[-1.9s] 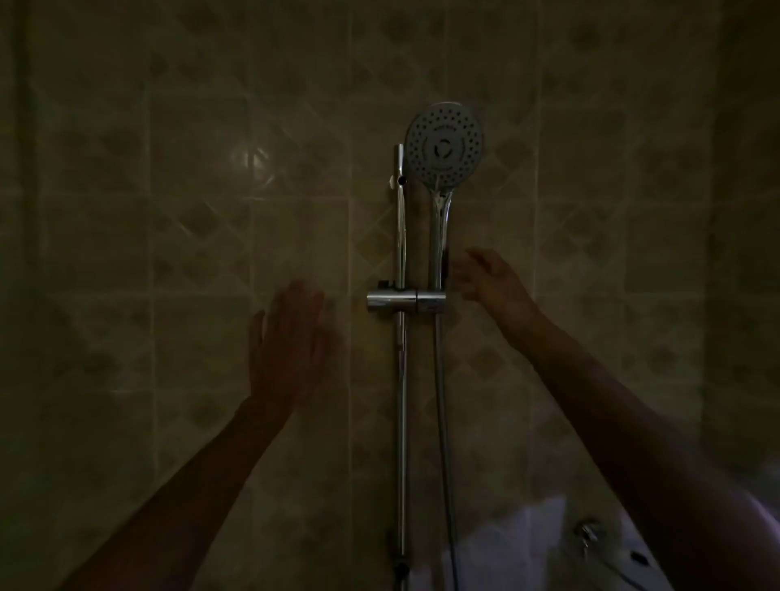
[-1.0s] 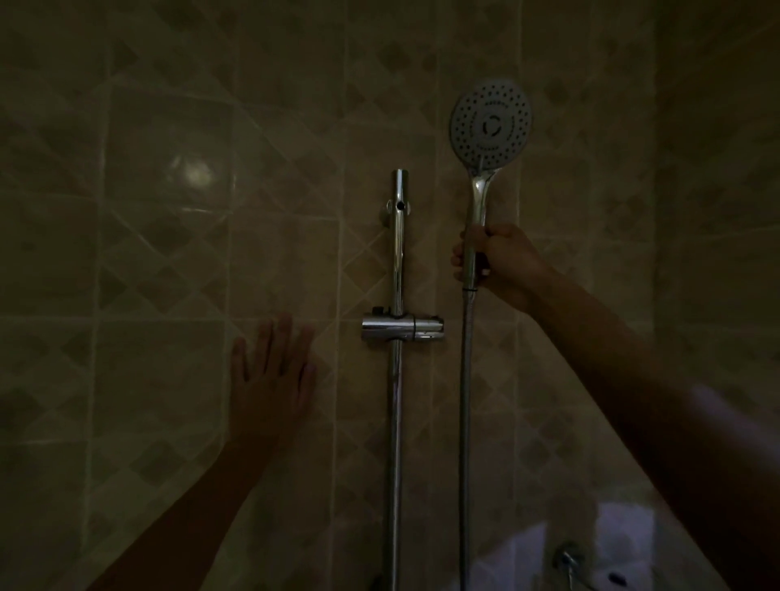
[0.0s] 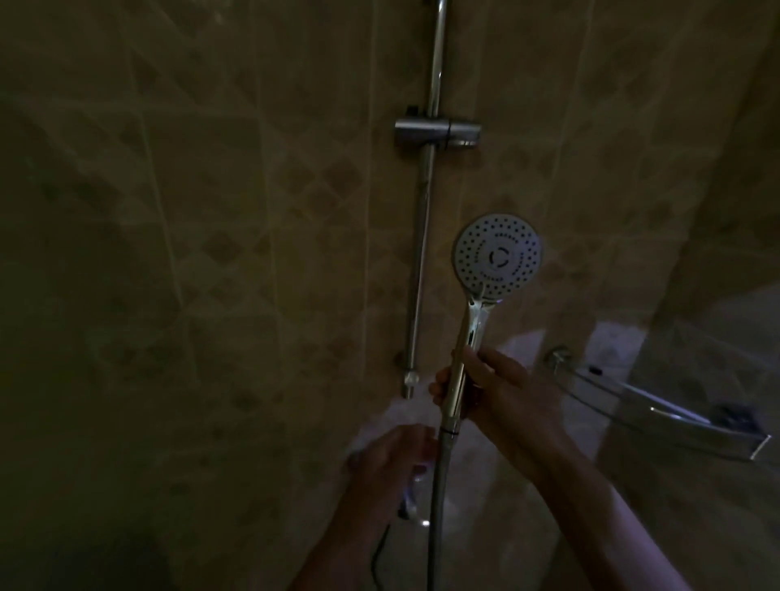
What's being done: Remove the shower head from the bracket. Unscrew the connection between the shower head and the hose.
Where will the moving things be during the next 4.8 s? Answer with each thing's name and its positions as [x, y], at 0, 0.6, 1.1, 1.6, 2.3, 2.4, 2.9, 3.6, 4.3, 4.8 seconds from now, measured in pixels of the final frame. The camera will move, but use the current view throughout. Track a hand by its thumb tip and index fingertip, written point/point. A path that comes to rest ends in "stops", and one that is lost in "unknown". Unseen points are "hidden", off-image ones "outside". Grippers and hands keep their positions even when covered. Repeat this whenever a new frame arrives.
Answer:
chrome handheld shower head: [485, 299] [450, 414] [450, 415] [457, 405] [445, 421] [440, 421] [464, 422] [477, 426] [478, 424] [501, 426]
flexible metal shower hose: [436, 512] [411, 559] outside outside outside outside outside outside outside outside
left hand: [426, 426]/[438, 442] [419, 538]/[435, 554] [416, 526]/[433, 546] [434, 518]/[449, 550] [435, 535]/[450, 557] [436, 540]/[445, 561] [437, 534]/[444, 556] [443, 534]/[453, 557] [454, 540]/[459, 560] [467, 540]/[479, 558]
right hand: [464, 350]/[449, 367] [429, 455]/[419, 459] [431, 459]/[422, 446] [446, 449]/[421, 435] [440, 463]/[431, 466] [431, 462]/[427, 466] [453, 470]/[444, 453] [454, 458]/[453, 441] [464, 451]/[466, 437] [494, 454]/[480, 447]

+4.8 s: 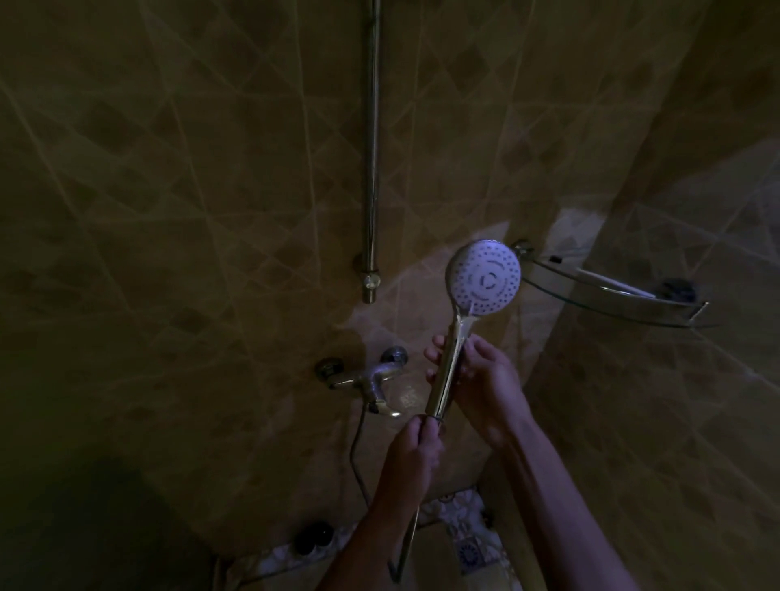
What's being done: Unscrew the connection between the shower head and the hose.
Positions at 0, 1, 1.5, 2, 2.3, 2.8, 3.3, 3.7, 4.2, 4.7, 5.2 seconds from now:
chrome handheld shower head: [468, 313] [474, 314] [473, 308] [477, 311] [486, 313] [483, 321] [477, 313] [484, 314] [484, 313] stops
flexible metal shower hose: [411, 530] [417, 526] [414, 520] [419, 525] [412, 527] [412, 528] [410, 530] [407, 528] [409, 520] [413, 521] [415, 515]

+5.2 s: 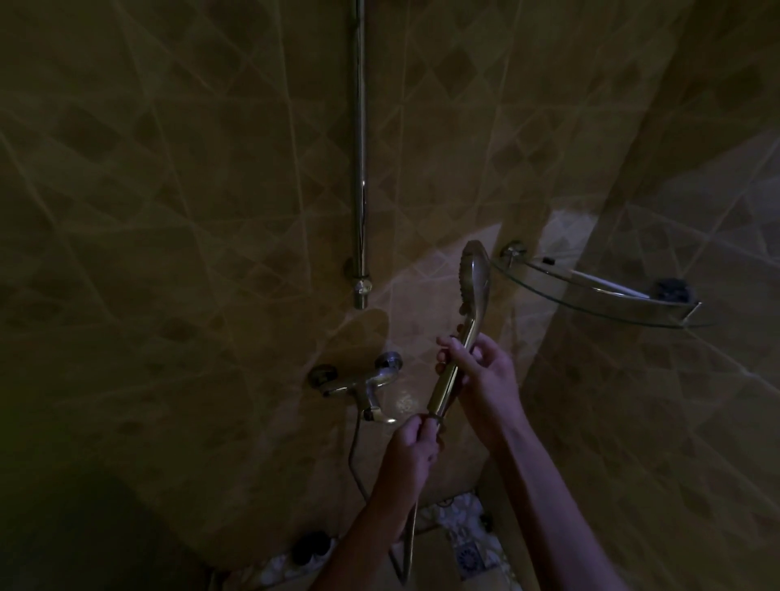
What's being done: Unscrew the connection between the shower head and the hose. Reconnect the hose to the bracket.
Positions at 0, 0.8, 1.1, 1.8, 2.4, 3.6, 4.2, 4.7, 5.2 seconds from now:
chrome handheld shower head: [473, 314] [508, 318] [519, 328] [509, 318] [501, 313] [533, 282] [584, 233] [598, 184] [588, 157]
flexible metal shower hose: [411, 528] [418, 527] [424, 530] [415, 519] [419, 527] [444, 430] [469, 319] [475, 246] [435, 185]
left hand: [435, 423]/[445, 433] [446, 420]/[454, 434] [449, 426]/[460, 438] [441, 418]/[454, 429] [445, 424]/[456, 437] [443, 287]/[456, 298] [470, 140]/[469, 147] [498, 17]/[484, 9] outside
right hand: [450, 345]/[447, 336] [476, 341]/[469, 332] [475, 347]/[469, 328] [478, 345]/[469, 327] [469, 339]/[471, 332] [514, 303]/[511, 301] [576, 252]/[560, 238] [587, 201]/[577, 204] [578, 169]/[557, 168]

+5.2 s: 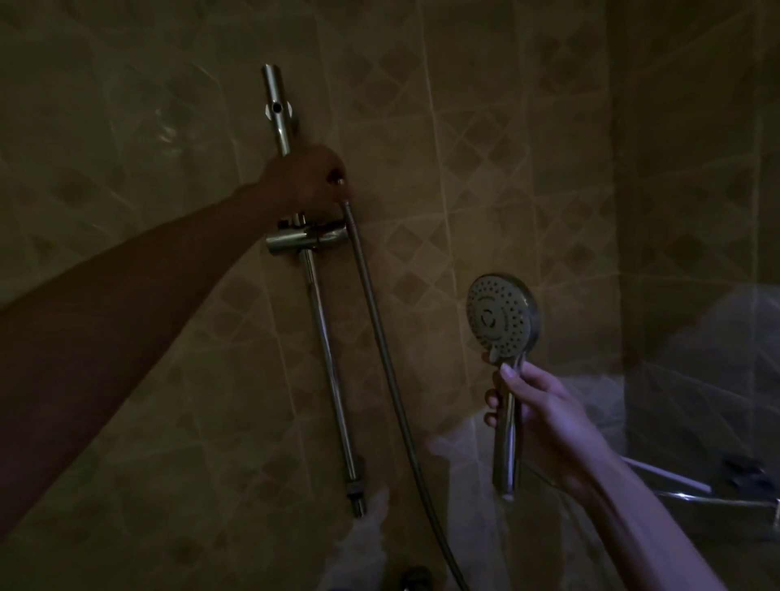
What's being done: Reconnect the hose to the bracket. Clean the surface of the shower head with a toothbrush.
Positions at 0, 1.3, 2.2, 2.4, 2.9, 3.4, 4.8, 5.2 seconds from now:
chrome handheld shower head: [508, 358] [512, 390] [516, 523] [508, 542] [479, 537] [474, 538] outside outside
flexible metal shower hose: [392, 390] [403, 455] [397, 511] stops
white toothbrush: [658, 472] [658, 472] [658, 472] [658, 472] [658, 472] [628, 457] outside outside
left hand: [348, 196]/[338, 192] [353, 277]/[360, 267] outside outside outside outside outside outside
right hand: [499, 373]/[486, 370] [502, 404]/[491, 406] [510, 540]/[495, 530] [508, 562]/[493, 544] [591, 438]/[591, 436] [615, 450]/[615, 440] outside outside

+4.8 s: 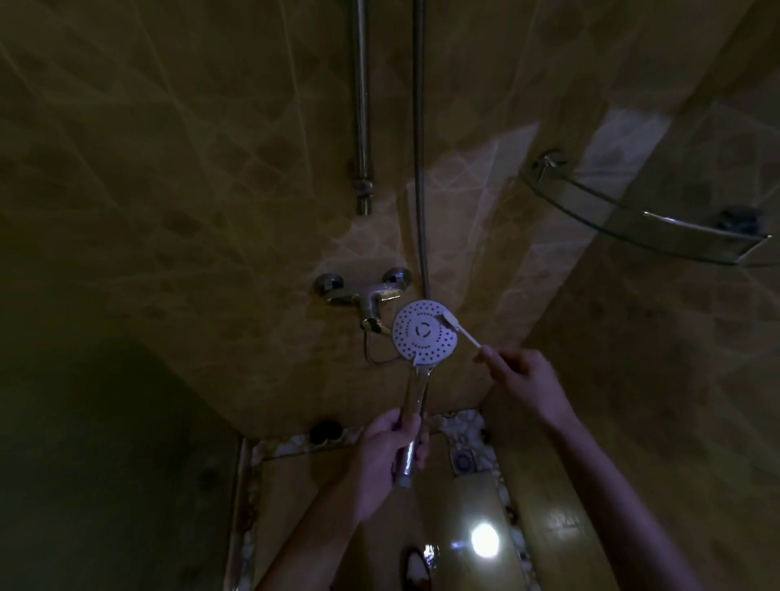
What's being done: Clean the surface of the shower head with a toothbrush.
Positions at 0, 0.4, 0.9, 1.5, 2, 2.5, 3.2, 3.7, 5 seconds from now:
chrome handheld shower head: [422, 364] [407, 400] [392, 390] [385, 388] [377, 385] [374, 383] [373, 378] [383, 375] [402, 363]
white toothbrush: [473, 341] [442, 377] [406, 392] [411, 345] [413, 343] [387, 369] [408, 368] [425, 381] [474, 340]
left hand: [421, 423]/[427, 424] [393, 456]/[388, 463] [379, 443]/[376, 453] [370, 433]/[369, 442] [357, 426]/[353, 434] [358, 426]/[355, 433] [361, 423]/[358, 437] [374, 421]/[372, 435] [400, 413]/[397, 420]
right hand: [483, 349]/[475, 364] [458, 375]/[473, 408] [412, 389]/[428, 406] [432, 342]/[443, 367] [436, 346]/[443, 368] [412, 368]/[417, 375] [430, 368]/[440, 378] [438, 379]/[447, 386] [482, 343]/[481, 357]

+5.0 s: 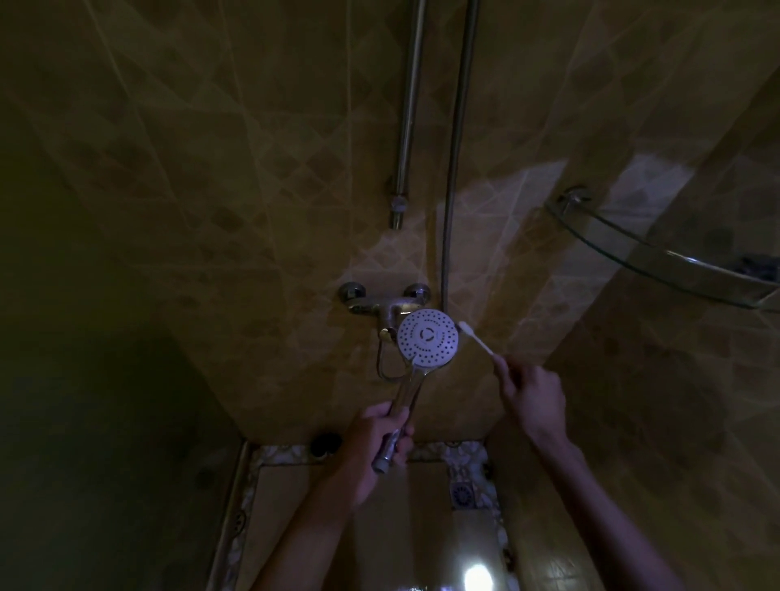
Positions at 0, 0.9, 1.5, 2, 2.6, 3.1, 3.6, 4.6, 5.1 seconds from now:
chrome handheld shower head: [418, 368] [421, 368] [421, 371] [422, 364] [428, 371] [425, 376] [421, 378] [427, 383] [426, 390]
white toothbrush: [490, 352] [468, 367] [490, 353] [463, 371] [488, 329] [458, 349] [437, 364] [445, 364] [450, 352]
right hand: [497, 359]/[494, 374] [477, 370]/[482, 384] [499, 355]/[499, 370] [473, 370]/[483, 383] [495, 331]/[499, 344] [465, 346]/[469, 356] [442, 359]/[460, 368] [455, 357]/[472, 368] [461, 345]/[472, 356]

